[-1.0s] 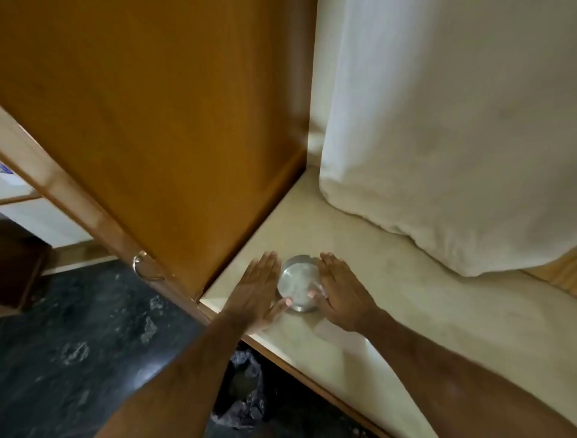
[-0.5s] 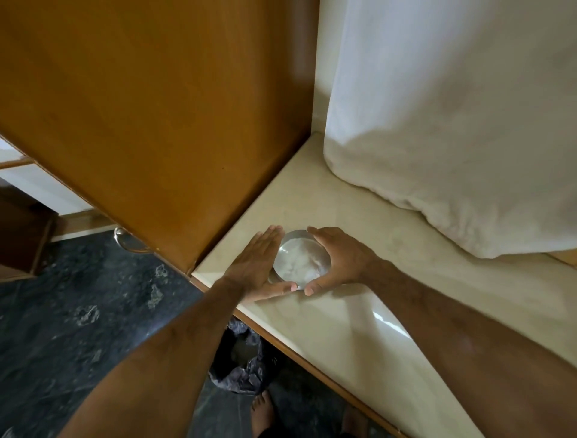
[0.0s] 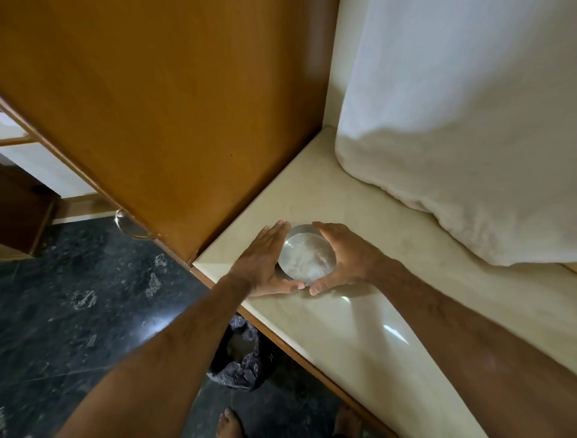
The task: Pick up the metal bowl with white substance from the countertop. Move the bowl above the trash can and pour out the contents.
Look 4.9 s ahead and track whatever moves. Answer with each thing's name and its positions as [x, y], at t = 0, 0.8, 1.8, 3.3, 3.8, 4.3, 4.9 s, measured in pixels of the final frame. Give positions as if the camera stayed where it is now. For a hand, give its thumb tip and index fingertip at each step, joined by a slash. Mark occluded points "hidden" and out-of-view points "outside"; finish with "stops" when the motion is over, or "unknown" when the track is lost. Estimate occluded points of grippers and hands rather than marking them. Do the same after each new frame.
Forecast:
round metal bowl: [307, 255] [173, 336] [231, 345] [232, 343] [236, 345] [234, 343] [233, 349]
left hand: [304, 287]/[288, 223] [179, 376]/[160, 297] [220, 330]/[218, 341] [213, 342]/[223, 345] stops
right hand: [308, 294]/[312, 225] [173, 389]/[181, 292] [233, 344]/[243, 342] [225, 369]/[231, 334] [215, 374]/[222, 340] [218, 366]/[226, 334] [236, 338]/[251, 325]

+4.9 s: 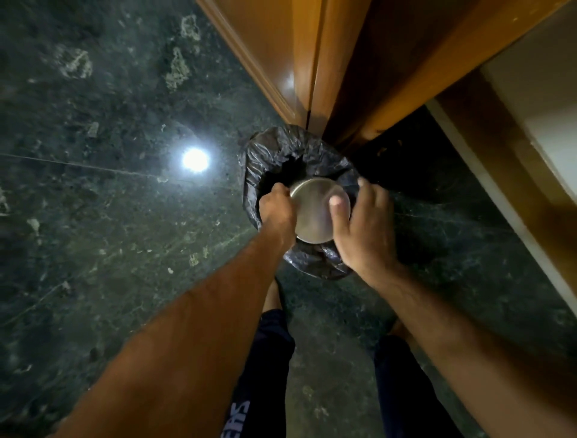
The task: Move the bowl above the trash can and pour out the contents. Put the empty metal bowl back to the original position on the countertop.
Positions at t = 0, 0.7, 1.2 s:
round metal bowl: [318, 210] [349, 200] hidden
left hand: [281, 188]/[294, 197] [270, 171]/[292, 150] unknown
right hand: [336, 194]/[361, 180] [390, 224]/[399, 166] unknown

